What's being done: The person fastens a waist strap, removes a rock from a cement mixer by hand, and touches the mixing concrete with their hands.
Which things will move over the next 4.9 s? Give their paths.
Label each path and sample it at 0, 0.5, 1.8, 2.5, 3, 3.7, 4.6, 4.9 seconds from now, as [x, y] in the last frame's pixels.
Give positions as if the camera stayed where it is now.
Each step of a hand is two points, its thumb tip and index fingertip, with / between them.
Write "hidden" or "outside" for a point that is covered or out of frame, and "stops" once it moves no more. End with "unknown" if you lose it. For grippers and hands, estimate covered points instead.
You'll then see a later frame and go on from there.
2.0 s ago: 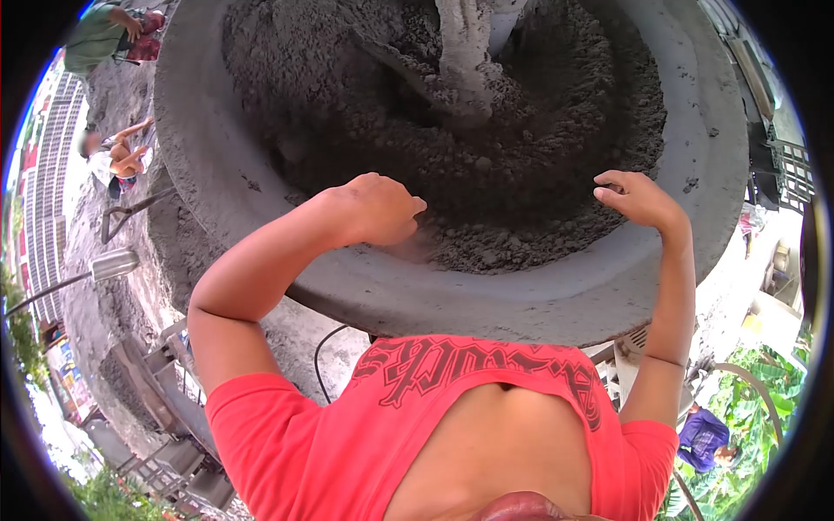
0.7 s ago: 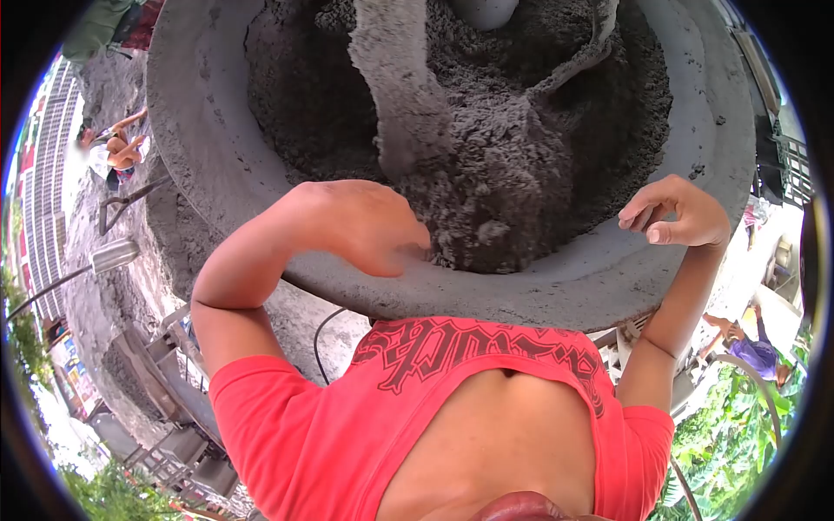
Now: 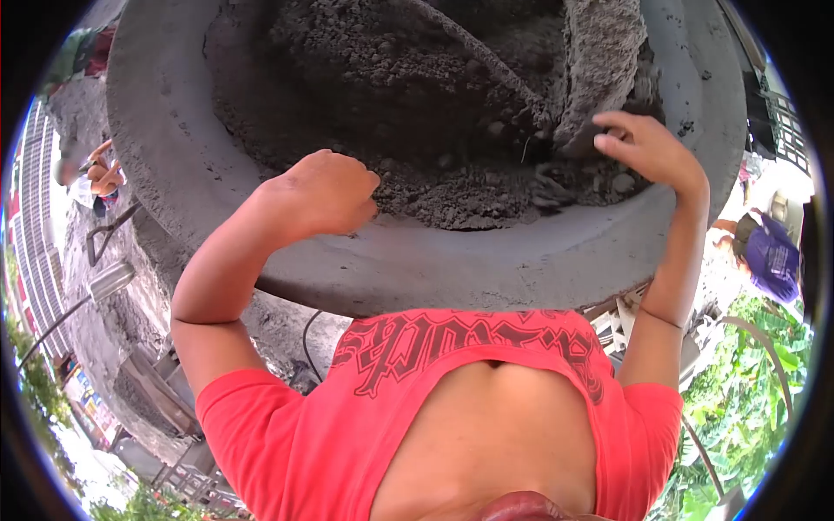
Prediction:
left hand: [355, 205]/[362, 185] [362, 191]/[375, 172] [365, 188]/[373, 170] [366, 199]/[371, 184] [365, 194]/[374, 176] [361, 193]/[371, 174] [335, 246]/[406, 226] [250, 75]/[282, 24]
right hand: [600, 142]/[601, 123] [601, 130]/[602, 115] [568, 151]/[574, 139] [545, 152]/[549, 137] [553, 144]/[555, 130] [554, 142]/[558, 127] [569, 149]/[569, 129] [567, 212]/[556, 184]

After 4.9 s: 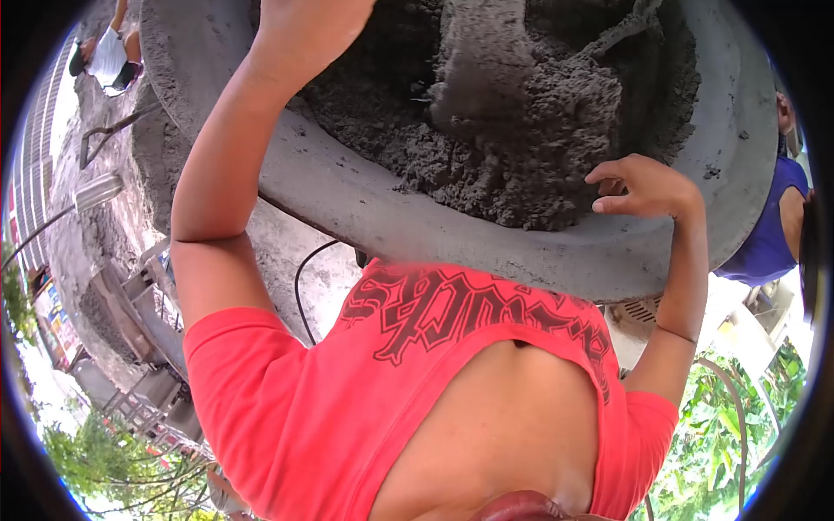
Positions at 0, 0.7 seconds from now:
left hand: outside [412, 87]/[429, 69]
right hand: [603, 206]/[596, 178] [606, 188]/[602, 154]

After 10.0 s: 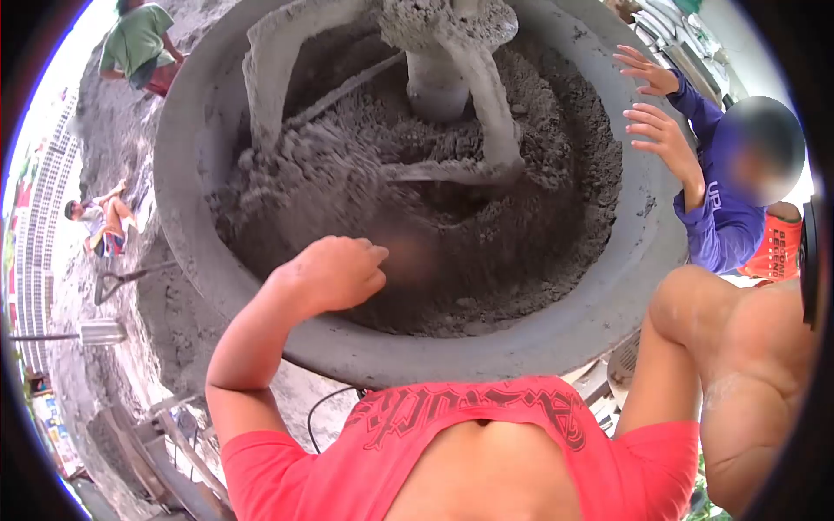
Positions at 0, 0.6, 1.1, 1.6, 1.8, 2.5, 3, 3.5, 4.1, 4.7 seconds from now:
left hand: [371, 272]/[373, 255] [371, 261]/[374, 243] [388, 309]/[376, 303] [378, 303]/[377, 291] [384, 312]/[383, 300] [379, 276]/[390, 260] [336, 231]/[335, 230] [351, 238]/[355, 233] [357, 230]/[361, 226] [352, 231]/[349, 233]

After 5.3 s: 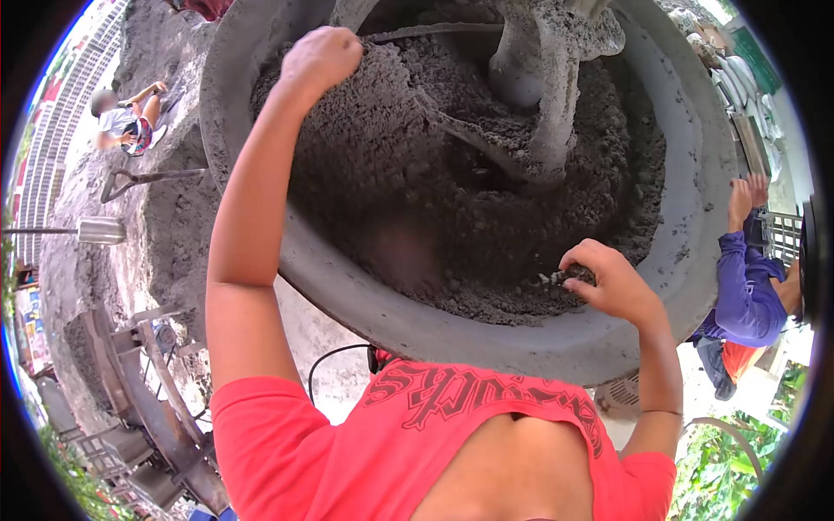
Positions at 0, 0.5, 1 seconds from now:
small cement-covered rock: [579, 274] [588, 272] [544, 326]
left hand: [354, 46]/[349, 41] [378, 115]/[357, 139] [484, 302]/[508, 292]
right hand: [571, 289]/[568, 272] [579, 282]/[580, 266] [541, 342]/[532, 328]

